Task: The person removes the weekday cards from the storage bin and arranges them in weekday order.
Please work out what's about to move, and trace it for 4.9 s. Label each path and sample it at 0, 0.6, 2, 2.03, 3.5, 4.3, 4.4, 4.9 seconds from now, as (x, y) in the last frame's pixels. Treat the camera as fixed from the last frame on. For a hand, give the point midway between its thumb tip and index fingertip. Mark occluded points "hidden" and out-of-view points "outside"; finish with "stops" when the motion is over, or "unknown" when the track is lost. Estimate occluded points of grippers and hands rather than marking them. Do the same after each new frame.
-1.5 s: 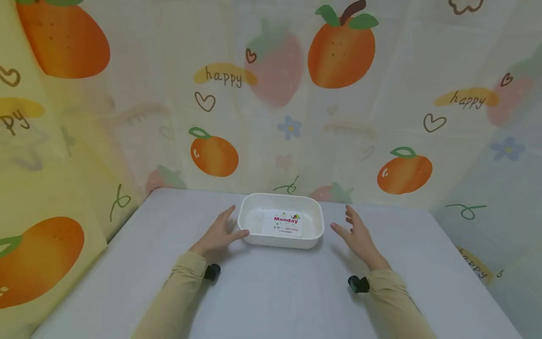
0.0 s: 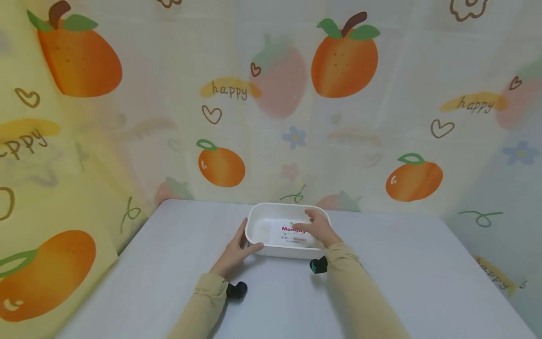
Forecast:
Monday card: (293, 233) (294, 232) (295, 231) (295, 231) (351, 230) (346, 235) stops
right hand: (294, 218) (296, 224) (298, 228) (299, 227) (359, 220) (352, 227) (353, 228) (356, 230)

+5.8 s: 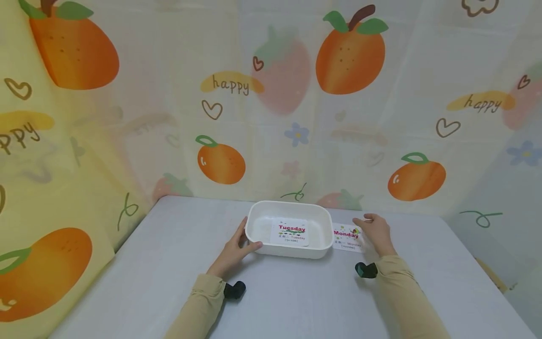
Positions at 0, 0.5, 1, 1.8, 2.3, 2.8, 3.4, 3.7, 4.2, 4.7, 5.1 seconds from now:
Tuesday card: (291, 232) (291, 232) (291, 232) (290, 232) (290, 234) (289, 234) (296, 229) (299, 225) (314, 220) (371, 225) (382, 235)
right hand: (353, 218) (323, 203) (300, 208) (293, 228) (294, 228) (295, 233) (301, 222) (304, 215) (319, 207) (379, 216) (390, 225)

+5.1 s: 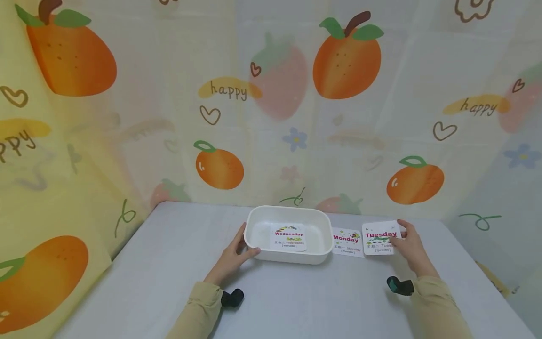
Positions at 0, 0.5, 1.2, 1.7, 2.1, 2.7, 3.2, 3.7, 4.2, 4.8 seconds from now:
right hand: (389, 228) (389, 233) (386, 236) (387, 241) (379, 234) (335, 212) (301, 219) (293, 227) (292, 231) (293, 234)

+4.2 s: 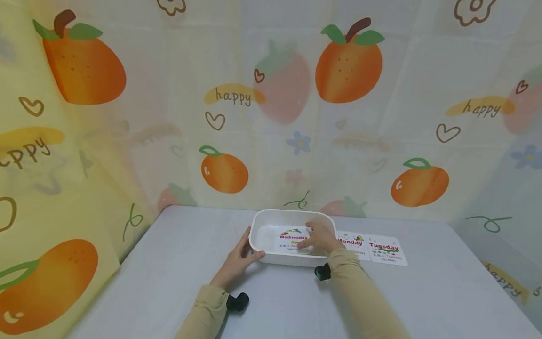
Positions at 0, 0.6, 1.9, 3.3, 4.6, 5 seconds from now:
Wednesday card: (294, 240) (294, 241) (296, 238) (365, 217) (424, 251) (422, 250)
right hand: (297, 234) (298, 237) (301, 233) (374, 211) (436, 246) (434, 247)

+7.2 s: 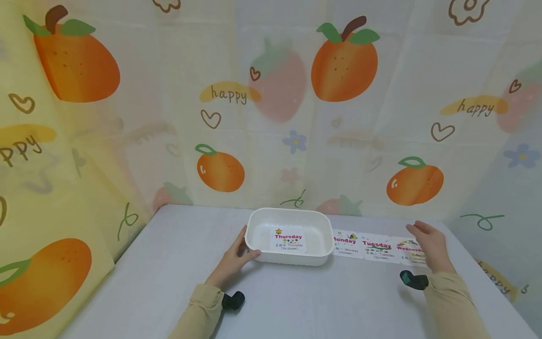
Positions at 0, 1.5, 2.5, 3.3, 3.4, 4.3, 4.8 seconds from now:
right hand: (408, 223) (299, 222) (293, 233) stops

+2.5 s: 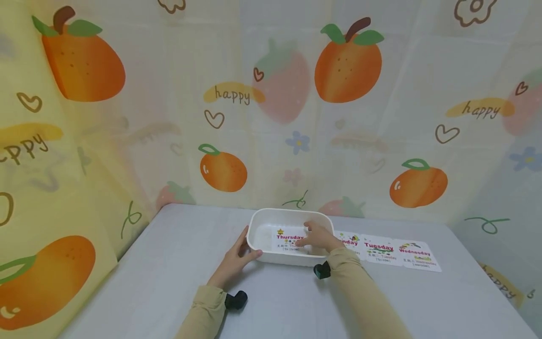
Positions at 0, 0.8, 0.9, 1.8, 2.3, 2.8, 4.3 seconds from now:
Thursday card: (290, 240) (289, 240) (290, 240) (290, 243) (292, 240) (294, 230) (345, 265)
right hand: (295, 233) (294, 234) (293, 234) (293, 239) (295, 236) (299, 221) (354, 252)

